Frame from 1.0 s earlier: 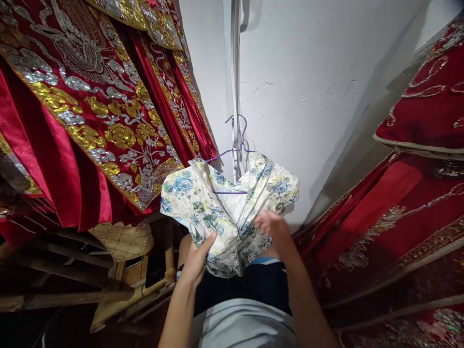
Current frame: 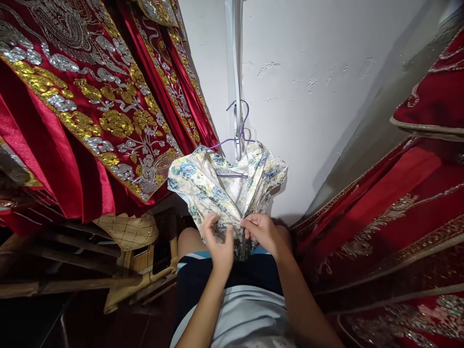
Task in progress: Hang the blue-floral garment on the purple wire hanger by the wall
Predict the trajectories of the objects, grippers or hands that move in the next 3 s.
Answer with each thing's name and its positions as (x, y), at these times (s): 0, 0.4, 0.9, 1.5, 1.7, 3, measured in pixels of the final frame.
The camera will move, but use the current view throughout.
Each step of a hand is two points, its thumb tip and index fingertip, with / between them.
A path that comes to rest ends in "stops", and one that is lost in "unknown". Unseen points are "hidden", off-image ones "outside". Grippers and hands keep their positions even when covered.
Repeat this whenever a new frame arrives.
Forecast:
blue-floral garment: (228, 196) (236, 192) (242, 192) (230, 192) (235, 198) (238, 227)
left hand: (228, 225)/(213, 216) (246, 223)/(245, 229) (233, 192)/(233, 182) (175, 149)/(180, 155) (170, 181)/(178, 182) (214, 231)/(211, 236)
right hand: (240, 221)/(243, 231) (248, 188)/(249, 196) (244, 163)/(243, 169) (250, 193)/(254, 200) (246, 205)/(249, 212) (270, 203)/(265, 199)

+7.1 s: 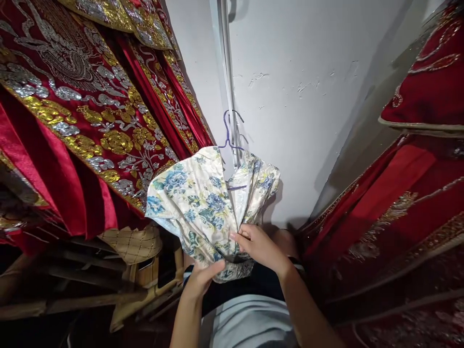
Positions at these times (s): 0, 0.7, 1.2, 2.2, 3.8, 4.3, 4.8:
blue-floral garment: (212, 213) (231, 200) (236, 201) (230, 203) (238, 227) (232, 222) (236, 223)
purple wire hanger: (229, 157) (229, 157) (229, 157) (229, 157) (229, 157) (229, 157) (240, 164)
left hand: (221, 250)/(212, 232) (242, 231)/(243, 227) (244, 229)/(243, 235) (175, 164)/(179, 168) (200, 225)/(196, 235) (187, 201)/(189, 210) (206, 171)/(206, 163)
right hand: (231, 236)/(245, 245) (243, 229)/(244, 233) (236, 194)/(242, 200) (235, 191)/(241, 196) (258, 187)/(246, 177) (260, 180)/(264, 186) (260, 190)/(256, 189)

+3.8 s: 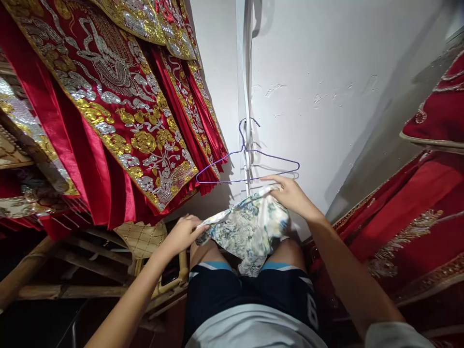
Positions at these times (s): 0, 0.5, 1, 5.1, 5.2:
blue-floral garment: (248, 230) (242, 226) (246, 226) (253, 206) (253, 206)
purple wire hanger: (246, 164) (246, 164) (257, 168) (250, 161) (250, 161)
left hand: (210, 226)/(205, 235) (199, 201)/(200, 210) (220, 173)/(221, 165) unknown
right hand: (270, 192)/(259, 181) (272, 186)/(276, 192) (271, 195)/(267, 194) (325, 193)/(326, 193) (311, 206)/(308, 205)

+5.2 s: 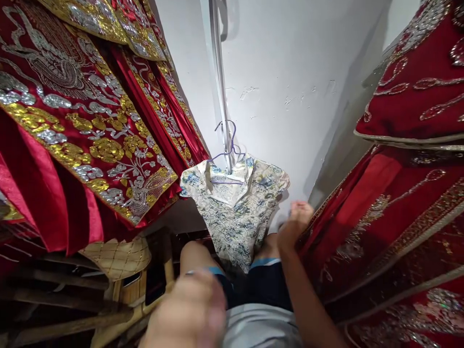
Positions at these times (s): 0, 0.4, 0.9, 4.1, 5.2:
blue-floral garment: (235, 209) (231, 204) (233, 203) (253, 263) (241, 211)
left hand: (191, 270)/(196, 259) (222, 221)/(220, 217) (233, 228)/(232, 225) (234, 251)/(241, 265) (200, 189)/(202, 189)
right hand: (290, 202)/(288, 201) (229, 207)/(233, 214) (230, 224)/(235, 233) unknown

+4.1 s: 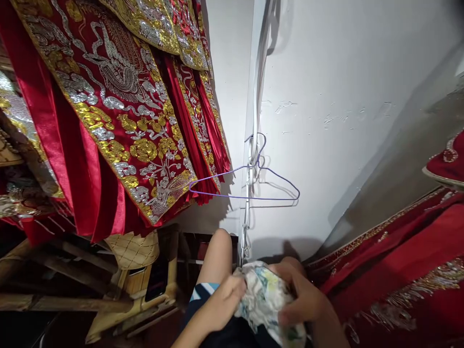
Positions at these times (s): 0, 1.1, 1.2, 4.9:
blue-floral garment: (267, 298) (258, 230) (262, 237) (229, 226)
purple wire hanger: (248, 183) (248, 183) (273, 184) (249, 176)
left hand: (246, 276)/(251, 293) (219, 198)/(221, 199) (226, 190)/(231, 185) (202, 251)/(198, 243)

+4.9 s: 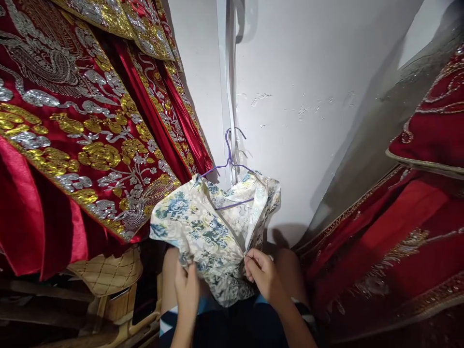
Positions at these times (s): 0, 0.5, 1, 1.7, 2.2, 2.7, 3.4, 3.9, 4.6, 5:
blue-floral garment: (218, 230) (234, 219) (229, 221) (234, 226) (226, 220) (236, 233) (261, 276) (254, 282) (222, 243) (232, 245)
purple wire hanger: (229, 177) (229, 177) (229, 177) (229, 177) (229, 177) (229, 177) (229, 177) (229, 177) (229, 177) (243, 185)
left hand: (191, 261)/(185, 253) (236, 267)/(235, 265) (243, 260)/(240, 270) (232, 196)/(233, 188) unknown
right hand: (242, 257)/(248, 270) (233, 267)/(238, 281) (237, 212)/(238, 228) (239, 191)/(241, 201) (242, 241)/(249, 251) (245, 259)/(251, 269) (248, 276)/(242, 257) (275, 294)/(262, 276) (249, 198)/(246, 200) (256, 207)/(263, 214)

